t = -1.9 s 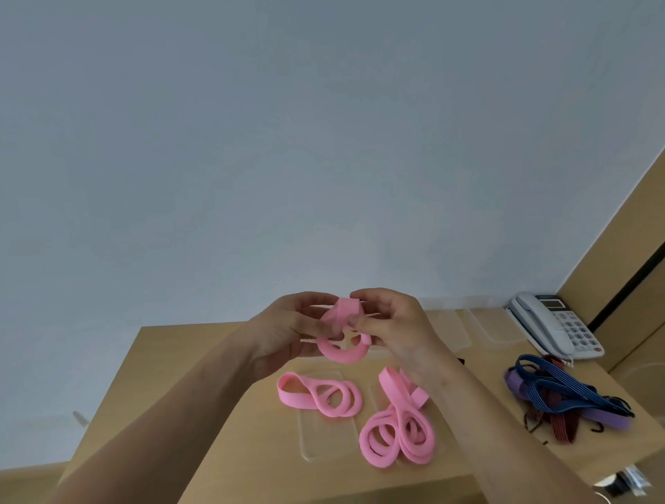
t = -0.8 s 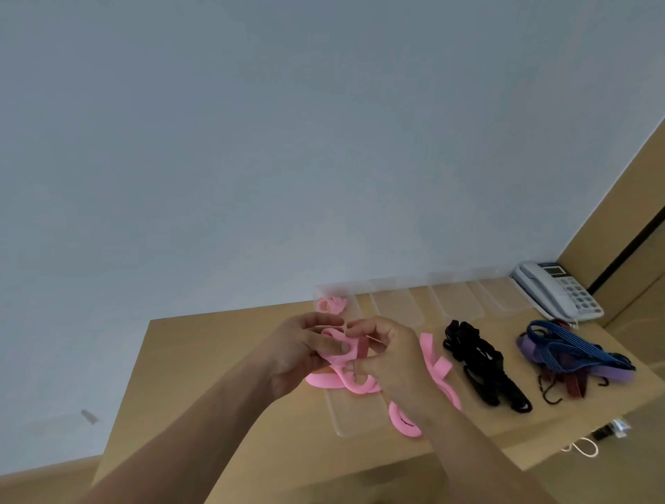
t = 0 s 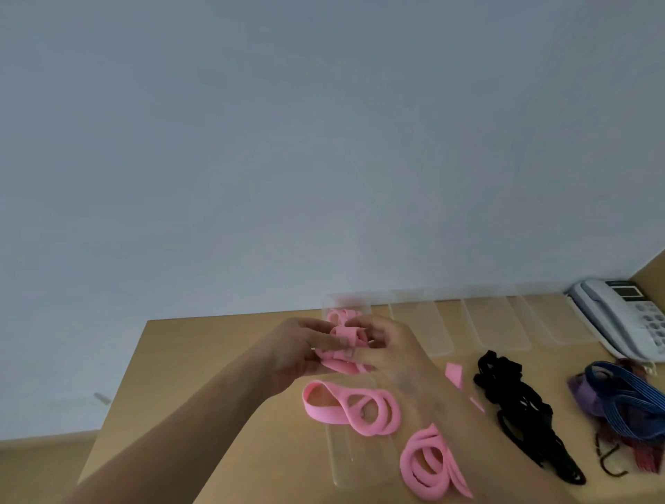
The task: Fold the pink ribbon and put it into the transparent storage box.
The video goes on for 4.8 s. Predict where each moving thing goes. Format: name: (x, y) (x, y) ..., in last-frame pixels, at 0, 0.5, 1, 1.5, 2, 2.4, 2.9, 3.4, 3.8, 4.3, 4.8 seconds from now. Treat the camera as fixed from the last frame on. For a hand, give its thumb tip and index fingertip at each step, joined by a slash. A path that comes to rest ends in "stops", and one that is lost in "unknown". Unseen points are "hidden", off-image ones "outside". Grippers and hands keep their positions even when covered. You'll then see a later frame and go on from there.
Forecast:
pink ribbon with ring ends: (346, 346) (351, 334) (357, 327) (348, 318) (344, 335) (347, 329) (346, 331) stops
left hand: (348, 347)/(350, 337) (349, 353)/(351, 328) (349, 329)/(351, 320) (341, 311)/(343, 313) (328, 320)/(324, 317) (330, 325)/(324, 319) (331, 328)/(328, 321) (331, 331)/(328, 322) (332, 338)/(329, 321) (332, 337)/(328, 331) (335, 326)/(333, 329)
right hand: (337, 358)/(342, 327) (345, 344)/(352, 329) (350, 347)/(349, 310) (356, 326)/(345, 307) (347, 332)/(345, 325) (348, 319)/(354, 319) (350, 322)/(349, 321) (348, 338)/(346, 327) (346, 330)/(344, 325) (349, 327)/(350, 327) (355, 348)/(355, 330)

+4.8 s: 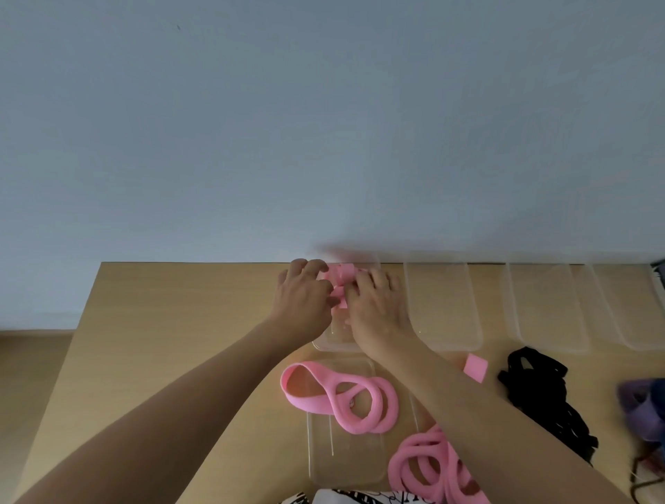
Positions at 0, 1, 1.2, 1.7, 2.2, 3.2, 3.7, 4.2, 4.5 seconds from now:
pink ribbon with ring ends: (339, 396) (339, 396) (339, 396) (339, 396) (339, 396) (327, 454) outside outside outside
left hand: (331, 294)/(329, 294) (334, 319)/(328, 293) (333, 324)/(327, 272) (337, 314)/(321, 269) (328, 322)/(320, 284) (316, 419)/(323, 409) outside unknown
right hand: (353, 323)/(356, 300) (334, 323)/(342, 302) (337, 315)/(346, 301) (347, 321)/(361, 302) (355, 321)/(366, 313) (329, 404)/(318, 414) outside unknown

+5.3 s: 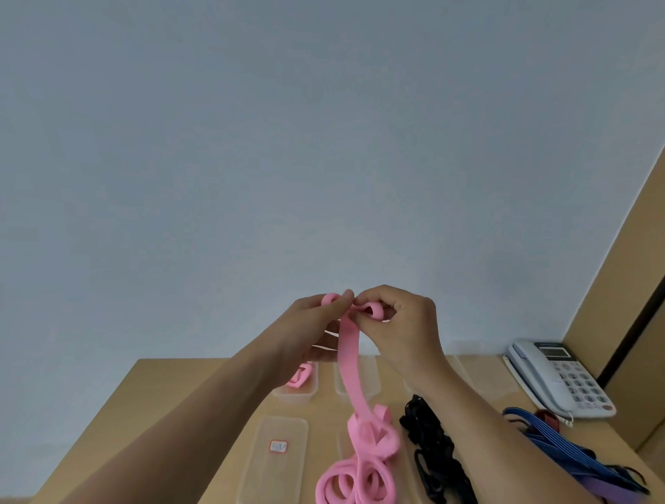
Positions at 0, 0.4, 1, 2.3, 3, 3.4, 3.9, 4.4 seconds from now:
pink ribbon with ring ends: (348, 351) (345, 362) (328, 378) (331, 353) (327, 366) (328, 369) (328, 367) (332, 365)
left hand: (353, 292)/(363, 312) (343, 305)/(352, 321) (329, 349)/(335, 310) (334, 339)/(328, 313) (329, 316)/(343, 333) (337, 357)/(345, 338) (318, 346)/(332, 329) (329, 342)/(332, 323)
right hand: (353, 313)/(353, 306) (352, 324)/(348, 318) (344, 325)/(341, 309) (341, 335)/(344, 314) (327, 332)/(327, 324) (345, 330)/(337, 321) (336, 350)/(332, 331) (336, 344)/(338, 311)

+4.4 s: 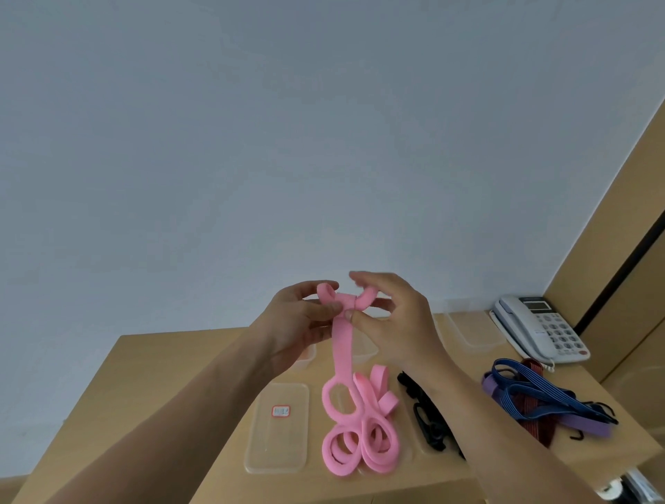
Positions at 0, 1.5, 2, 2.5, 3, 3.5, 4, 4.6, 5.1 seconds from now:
pink ribbon with ring ends: (343, 333) (345, 334) (346, 339) (348, 339) (350, 351) (344, 342) (342, 343) (311, 355) (308, 357)
left hand: (339, 309)/(338, 289) (346, 318)/(351, 306) (345, 333)/(342, 301) (342, 336)/(353, 312) (348, 329)/(348, 310) (338, 354)/(341, 303) (340, 318)/(351, 332) (314, 340)/(330, 335) (303, 367)/(312, 332)
right hand: (347, 312)/(348, 277) (351, 331)/(353, 309) (355, 316)/(357, 298) (359, 326)/(358, 307) (367, 341)/(356, 324) (351, 335)/(355, 316) (350, 330)/(352, 309) (312, 355)/(313, 347) (311, 353)/(309, 331)

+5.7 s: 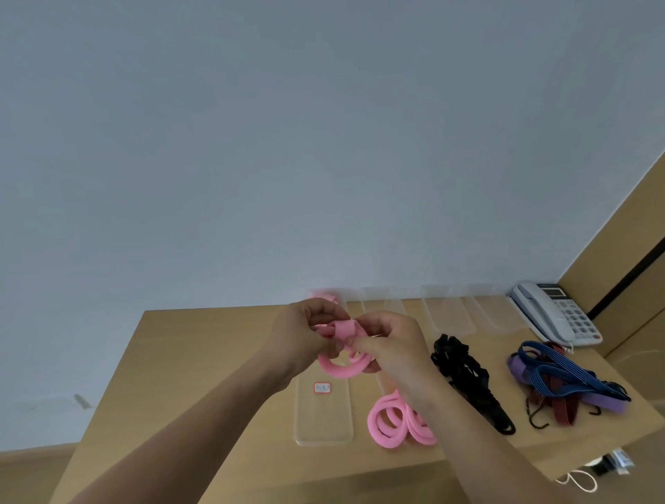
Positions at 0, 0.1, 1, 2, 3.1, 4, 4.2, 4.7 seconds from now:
pink ribbon with ring ends: (346, 341) (337, 343) (323, 345) (339, 328) (328, 323) (320, 328) (320, 334) (322, 327)
left hand: (334, 356)/(344, 324) (325, 356)/(334, 325) (319, 348)/(322, 333) (337, 312)/(336, 320) (332, 328)/(328, 315) (327, 317)/(329, 326) (326, 320)/(327, 336) (307, 329)/(306, 330)
right hand: (349, 342)/(348, 328) (338, 344)/(341, 329) (325, 350)/(317, 324) (341, 330)/(337, 309) (334, 320)/(333, 314) (335, 332)/(330, 311) (338, 341)/(330, 320) (321, 331)/(323, 319)

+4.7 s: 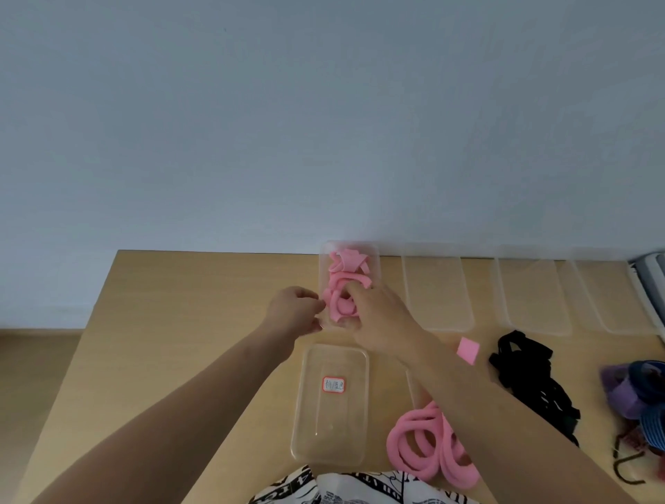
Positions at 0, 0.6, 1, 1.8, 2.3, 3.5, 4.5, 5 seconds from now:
pink ribbon with ring ends: (452, 442) (452, 442) (452, 442) (452, 442) (452, 442) (582, 456) (587, 459) (600, 470)
left hand: (319, 307)/(318, 304) (321, 312)/(321, 301) (325, 312)/(318, 287) (314, 356)/(312, 332) (379, 440)/(381, 410) (513, 377)/(520, 379) (562, 365)/(565, 322) (576, 353)/(563, 355)
right hand: (338, 314)/(343, 295) (334, 299)/(347, 317) (344, 309)/(340, 297) (370, 373)/(362, 373) (442, 487)/(441, 459) (580, 366)/(570, 360) (612, 357)/(611, 313) (592, 366)/(637, 359)

